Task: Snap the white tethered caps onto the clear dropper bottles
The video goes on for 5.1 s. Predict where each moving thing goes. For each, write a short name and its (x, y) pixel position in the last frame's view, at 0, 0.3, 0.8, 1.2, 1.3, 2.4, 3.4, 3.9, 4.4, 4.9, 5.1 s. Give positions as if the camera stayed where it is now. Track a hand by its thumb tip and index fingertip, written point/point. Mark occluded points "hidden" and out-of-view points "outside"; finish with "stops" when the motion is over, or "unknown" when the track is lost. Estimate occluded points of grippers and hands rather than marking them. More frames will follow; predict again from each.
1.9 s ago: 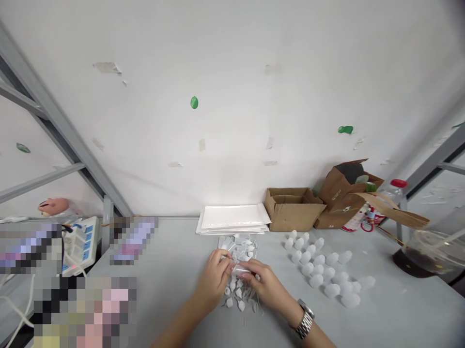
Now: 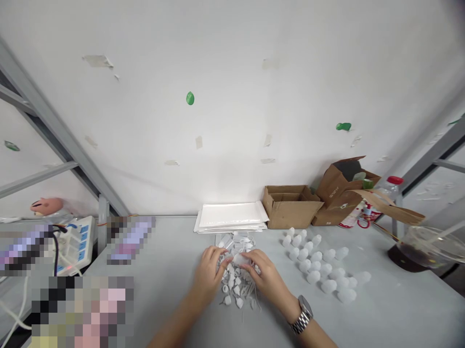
clear dropper bottle: (241, 260) (235, 268) (232, 266) (233, 293) (236, 287) (325, 239) (317, 240) stops
clear dropper bottle: hidden hidden hidden hidden hidden (217, 239) (217, 240) (233, 263) (237, 259) (242, 269) (241, 269)
left hand: (229, 258)/(230, 254) (226, 259)/(230, 266) (216, 252)/(220, 263) (207, 242)/(212, 251) (220, 249)/(222, 256) (210, 243)/(209, 249) (207, 244)/(208, 249) (224, 256)/(221, 272) (218, 248)/(222, 246) (233, 265)/(235, 270) (231, 262)/(232, 274)
right hand: (243, 264)/(239, 257) (237, 274)/(234, 268) (240, 275)/(230, 262) (234, 297)/(230, 296) (235, 297)/(234, 293) (322, 234)/(321, 235) (325, 241)/(323, 244) (237, 267)/(234, 265) (242, 266)/(242, 261) (242, 274)/(241, 274) (244, 273)/(238, 268)

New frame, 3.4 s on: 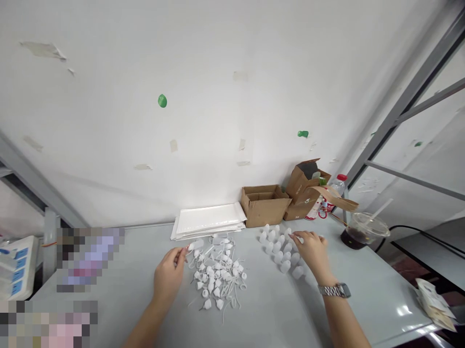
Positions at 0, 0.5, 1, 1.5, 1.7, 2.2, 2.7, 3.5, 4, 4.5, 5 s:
clear dropper bottle: (195, 245) (212, 266) (216, 261) (222, 269) (220, 270) (217, 266) (216, 269) (223, 257) (222, 263) (265, 250) (298, 239)
left hand: (185, 250)/(187, 255) (202, 259)/(200, 276) (197, 253)/(201, 250) (212, 267)/(215, 272) (210, 265)/(212, 276) (207, 264)/(210, 270) (207, 264)/(211, 271) (206, 261)/(208, 258) (216, 267)/(216, 281) (212, 264)/(212, 269) (198, 252)/(193, 250)
right hand: (294, 232)/(293, 236) (217, 269)/(213, 268) (222, 267)/(221, 263) (221, 274)/(221, 275) (223, 274)/(218, 270) (221, 268)/(216, 262) (222, 267)/(215, 264) (230, 258)/(224, 255) (232, 262)/(222, 260) (268, 257)/(264, 244) (295, 240)/(295, 238)

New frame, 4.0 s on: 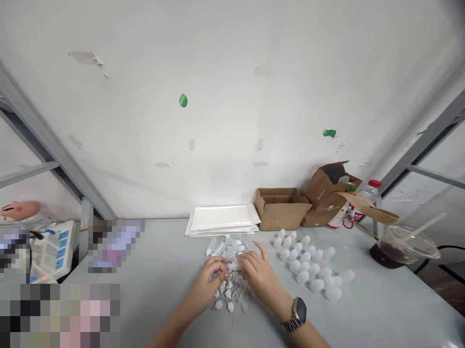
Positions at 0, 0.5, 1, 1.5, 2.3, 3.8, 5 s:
clear dropper bottle: (234, 265) (280, 256) (319, 249) (306, 254) hidden hidden hidden
clear dropper bottle: hidden hidden (210, 246) (211, 246) (206, 246) (232, 265) (230, 264)
left hand: (228, 268)/(227, 282) (224, 264)/(223, 269) (210, 250)/(205, 248) (207, 252)/(204, 250) (201, 248)/(202, 251) (224, 268)/(231, 270) (214, 256)/(218, 272)
right hand: (244, 265)/(235, 262) (283, 264)/(279, 251) (315, 249)/(315, 247) (303, 251)/(300, 250) (297, 243)/(294, 241) (234, 264)/(231, 272) (243, 264)/(233, 267)

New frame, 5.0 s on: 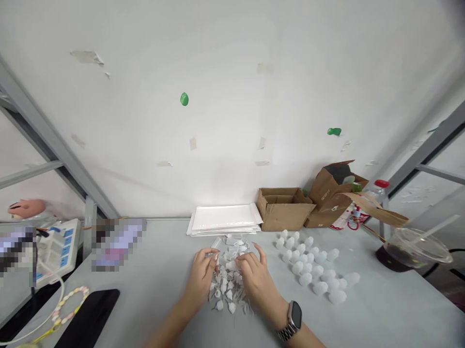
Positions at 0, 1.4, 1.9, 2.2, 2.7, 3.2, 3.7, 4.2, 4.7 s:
clear dropper bottle: (231, 265) (292, 269) (380, 283) (358, 298) stops
clear dropper bottle: (216, 244) (216, 244) (216, 244) (216, 244) (214, 244) (236, 264) (239, 268) (243, 266) (239, 269)
left hand: (215, 256)/(219, 272) (217, 260)/(219, 265) (210, 253)/(206, 248) (210, 255)/(207, 251) (207, 252)/(208, 253) (224, 268)/(229, 266) (227, 270)/(231, 277) (227, 273)/(232, 282) (234, 276)/(234, 267)
right hand: (244, 265)/(235, 268) (296, 278)/(291, 269) (369, 278)/(379, 287) (355, 300)/(359, 305) (299, 257)/(296, 252) (243, 258)/(240, 262) (245, 259)/(244, 266) (251, 253)/(249, 262) (243, 259)/(244, 261)

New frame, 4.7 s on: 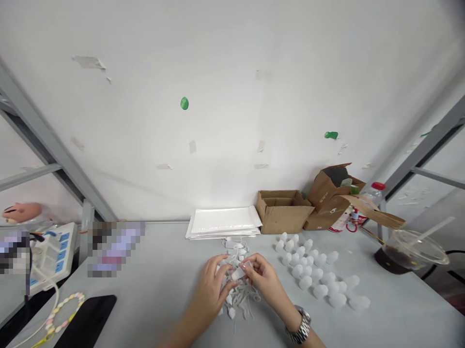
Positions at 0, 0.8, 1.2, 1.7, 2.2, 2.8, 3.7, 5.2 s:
clear dropper bottle: (238, 273) (235, 275) (230, 270) (238, 264) (230, 277) (259, 285) (269, 248) (268, 248)
left hand: (233, 280)/(233, 270) (229, 277)/(234, 278) (225, 270)/(226, 284) (219, 266)/(216, 265) (222, 263)/(229, 269) (208, 252)/(213, 254) (221, 266)/(223, 261) (214, 259)/(218, 254)
right hand: (243, 262)/(244, 264) (243, 266)/(238, 274) (241, 277)/(229, 268) (247, 269)/(239, 260) (233, 282)/(231, 279) (266, 299)/(259, 280) (269, 248)/(269, 248) (241, 257)/(234, 250)

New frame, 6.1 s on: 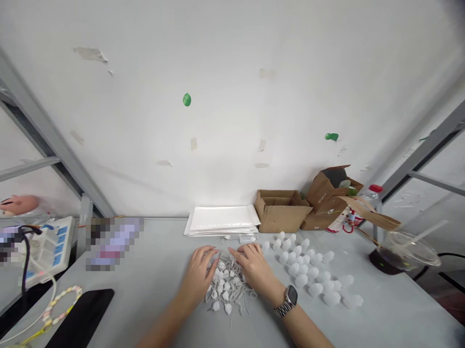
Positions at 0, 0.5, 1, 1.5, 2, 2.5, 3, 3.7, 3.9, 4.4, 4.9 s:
clear dropper bottle: hidden (231, 260) (250, 242) (240, 255) (239, 252) (229, 266) (228, 264) (226, 265) (227, 264) (229, 264) (227, 269)
white tethered cap: hidden hidden hidden hidden (216, 259) (221, 267) (218, 264) (217, 263) (219, 265) (220, 265) (220, 270)
left hand: (216, 260)/(221, 251) (221, 266)/(226, 264) (210, 255)/(211, 242) (225, 270)/(226, 280) (217, 258)/(215, 266) (224, 269)/(225, 268) (221, 264)/(216, 279) (220, 258)/(211, 277) (222, 259)/(213, 279) (220, 259)/(212, 279) (223, 262)/(212, 282)
right hand: (242, 258)/(228, 248) (241, 262)/(227, 258) (247, 241)/(245, 245) (236, 253)/(242, 261) (243, 248)/(242, 253) (233, 255)/(234, 277) (233, 258)/(225, 263) (234, 270)/(224, 259) (239, 264)/(229, 259) (231, 269)/(228, 253) (233, 269)/(226, 268)

